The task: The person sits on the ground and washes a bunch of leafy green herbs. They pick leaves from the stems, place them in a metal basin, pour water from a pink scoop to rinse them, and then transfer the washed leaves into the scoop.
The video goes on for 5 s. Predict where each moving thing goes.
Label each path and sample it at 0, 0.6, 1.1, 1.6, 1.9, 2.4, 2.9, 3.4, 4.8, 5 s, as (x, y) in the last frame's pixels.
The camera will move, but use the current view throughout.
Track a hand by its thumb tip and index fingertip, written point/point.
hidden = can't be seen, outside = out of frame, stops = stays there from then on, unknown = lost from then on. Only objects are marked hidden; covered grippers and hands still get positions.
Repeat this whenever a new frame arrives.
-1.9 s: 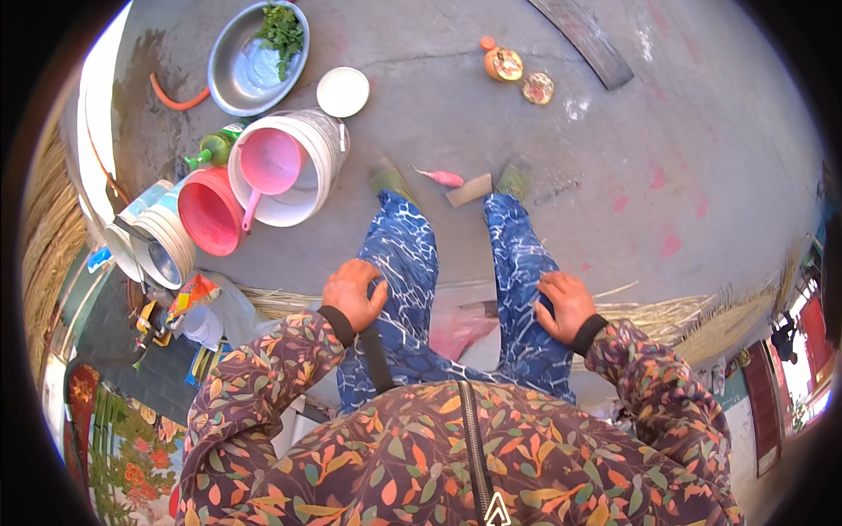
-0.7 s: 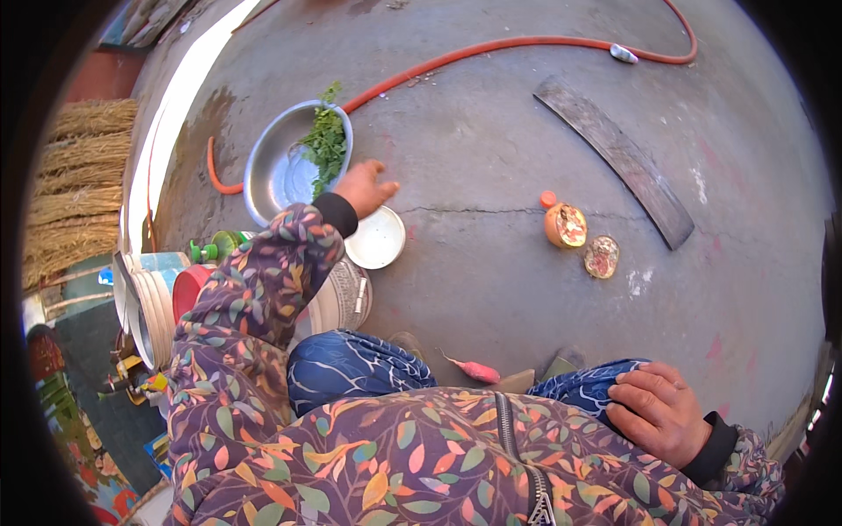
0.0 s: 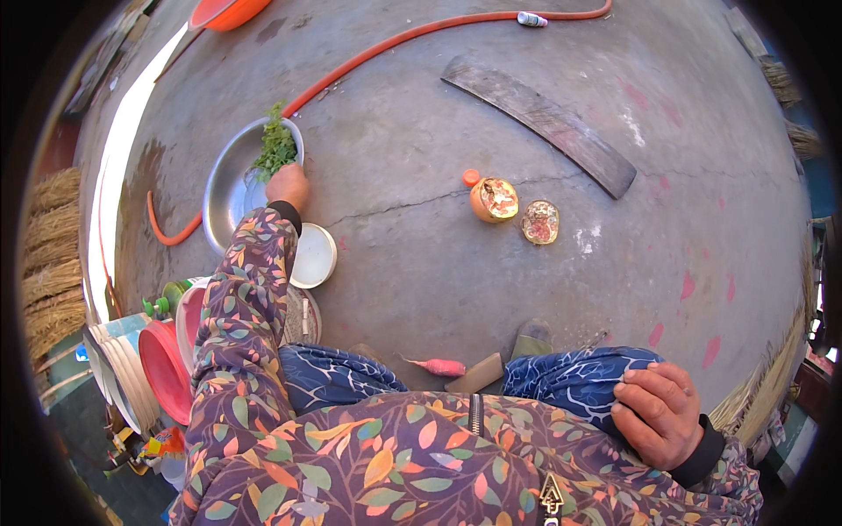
round metal basin: (250, 181) (389, 163) (411, 229) (409, 239) stops
bunch of green herbs with root: (275, 147) (433, 169) (453, 245) (448, 266) (439, 268) (445, 251) (465, 243) (484, 230) (473, 219) (476, 205)
left hand: (298, 177)/(295, 176) (406, 236)/(409, 226) (417, 326)/(422, 306) (410, 230)/(407, 234) (425, 223)/(425, 219) (434, 183)/(441, 185) (412, 181)/(413, 174) (463, 228)/(457, 216) (416, 182)/(409, 173) (458, 233)/(445, 226)
right hand: (626, 419)/(620, 413) (623, 420)/(616, 415) (570, 330)/(556, 310) (459, 228)/(465, 234) (450, 227)/(446, 223) (452, 169)/(446, 168) (466, 148)/(449, 152) (473, 144)/(455, 149) (503, 158)/(472, 143) (507, 149)/(479, 138)

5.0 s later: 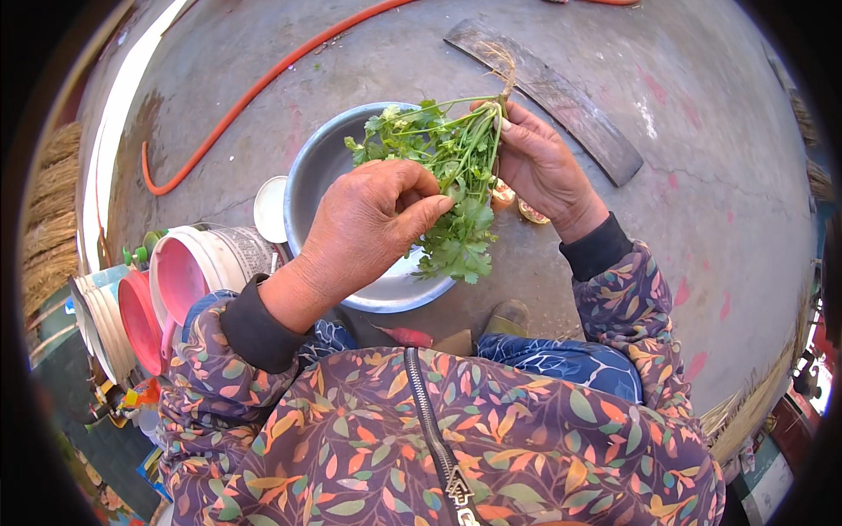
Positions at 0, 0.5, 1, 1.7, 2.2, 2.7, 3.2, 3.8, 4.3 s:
bunch of green herbs with root: (458, 178) (461, 197) (467, 203) (468, 200) (467, 204) (466, 204) (462, 204) (466, 207) (463, 212)
left hand: (439, 208)/(425, 199) (418, 189)/(416, 185) (436, 190)/(441, 177) (436, 202)/(443, 185) (434, 191)/(432, 181) (435, 176)/(426, 177) (212, 83)/(213, 50) (453, 194)/(440, 188) (433, 166)/(431, 184)
right hand: (507, 119)/(477, 104) (502, 127)/(471, 114) (494, 128)/(473, 124) (489, 127)/(465, 124) (503, 128)/(478, 125) (506, 128)/(483, 125) (509, 132)/(489, 126) (505, 131)/(479, 121) (497, 137)/(477, 133)

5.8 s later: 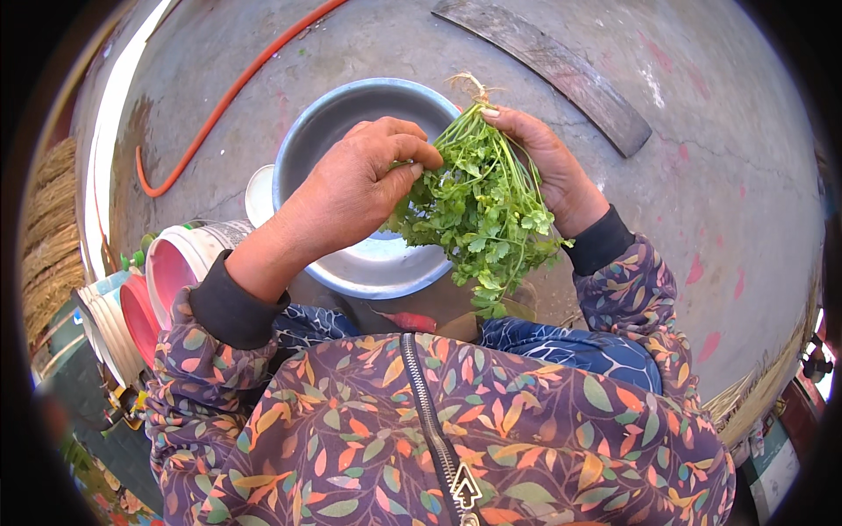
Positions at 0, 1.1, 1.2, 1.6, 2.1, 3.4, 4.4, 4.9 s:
bunch of green herbs with root: (476, 195) (477, 185) (477, 185) (469, 176) (466, 182) (429, 205) (433, 223) (436, 225)
left hand: (413, 173)/(432, 160) (454, 198)/(441, 183) (458, 195)/(441, 184) (438, 188)/(427, 170) (441, 173)/(431, 158) (425, 140)/(432, 159) (425, 156)/(414, 150) (431, 141)/(422, 161)
right hand: (488, 112)/(468, 120) (486, 104)/(471, 104) (486, 103)/(471, 103) (493, 99)/(476, 96) (484, 106)/(470, 103) (457, 175)/(448, 163) (459, 170)/(437, 160) (475, 171)/(440, 162)

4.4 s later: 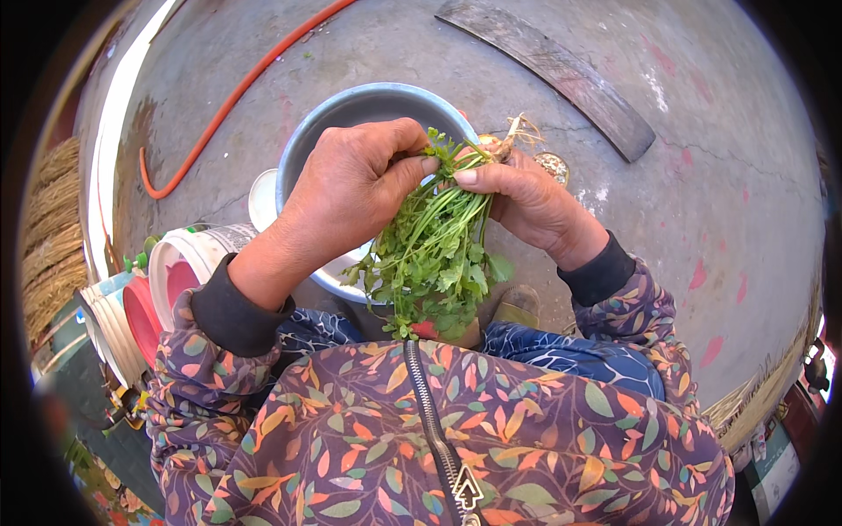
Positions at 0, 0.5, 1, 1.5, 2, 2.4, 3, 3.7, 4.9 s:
small green herb sprig: hidden (429, 177) (327, 32) (259, 110) stops
left hand: (429, 163)/(418, 156) (435, 150)/(427, 170) (292, 54)/(313, 60) (379, 105)/(391, 66) (433, 190)/(445, 170) (429, 176)/(431, 166) (283, 53)/(282, 41) (434, 195)/(439, 179) (426, 167)/(425, 165)
right hand: (463, 177)/(441, 166) (479, 180)/(444, 170) (479, 192)/(455, 182) (473, 182)/(448, 175) (467, 177)/(443, 168) (461, 181)/(437, 167) (481, 205)/(462, 188) (490, 191)/(471, 170) (498, 187)/(464, 149)

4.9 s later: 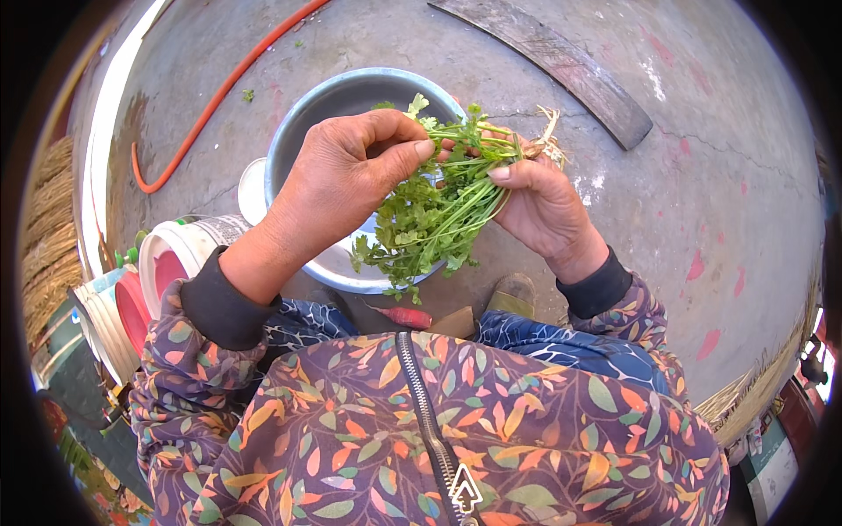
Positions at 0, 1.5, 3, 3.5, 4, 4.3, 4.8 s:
bunch of green herbs with root: (441, 204) (431, 230) (440, 226) (441, 223) (450, 226) (455, 235) (442, 228)
handful of loose leafy herb stems: hidden hidden hidden hidden hidden (338, 232) (341, 250)
left hand: (424, 150)/(422, 149) (409, 186)/(430, 136) (437, 185)/(430, 181) (433, 177)/(426, 170) (431, 159)/(423, 165) (449, 161)/(438, 182) (444, 158)/(429, 165)
right hand: (499, 172)/(464, 132) (465, 189)/(443, 168) (467, 185)/(448, 156) (486, 166)/(459, 159) (466, 175)/(448, 167) (456, 193)/(445, 176) (480, 208)/(449, 172)

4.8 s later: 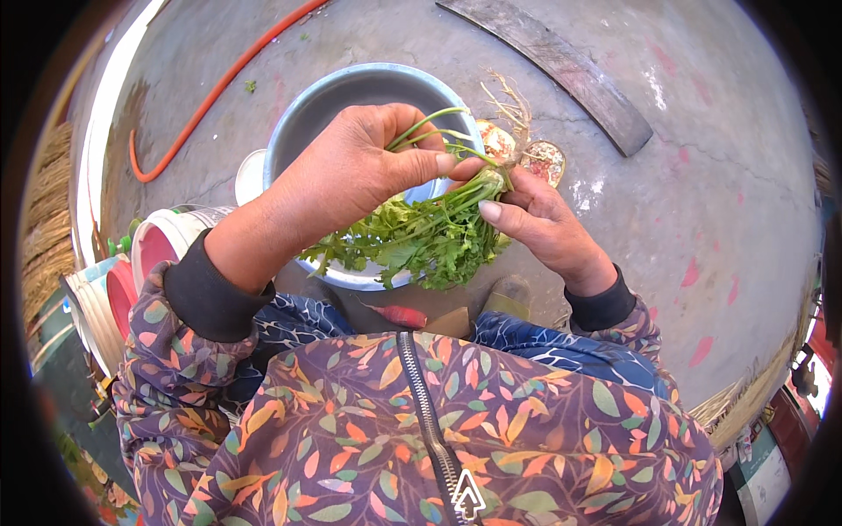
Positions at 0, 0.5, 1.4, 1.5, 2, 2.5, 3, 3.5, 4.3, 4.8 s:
bunch of green herbs with root: (447, 226) (454, 224) (471, 226) (474, 231) (465, 224) (471, 227) (467, 224) (464, 230) (486, 218) (478, 217)
handful of loose leafy herb stems: (345, 245) (347, 242) (373, 239) (366, 241) (331, 198) (370, 241) (385, 237) (386, 237) (381, 203) (389, 244)
left hand: (454, 156)/(438, 162) (464, 202)/(455, 185) (459, 197)/(452, 212) (462, 194)/(455, 211) (411, 92)/(406, 121) (462, 210)/(454, 200) (456, 215)/(439, 208) (462, 203)/(456, 206) (436, 143)/(430, 150) (460, 222)/(461, 202)
right hand: (486, 208)/(455, 171) (507, 201)/(476, 157) (484, 201)/(463, 157) (482, 202)/(462, 160) (492, 204)/(469, 166) (510, 207)/(479, 157) (495, 186)/(474, 160) (485, 191)/(466, 157) (514, 169)/(490, 151) (495, 182)/(474, 144)

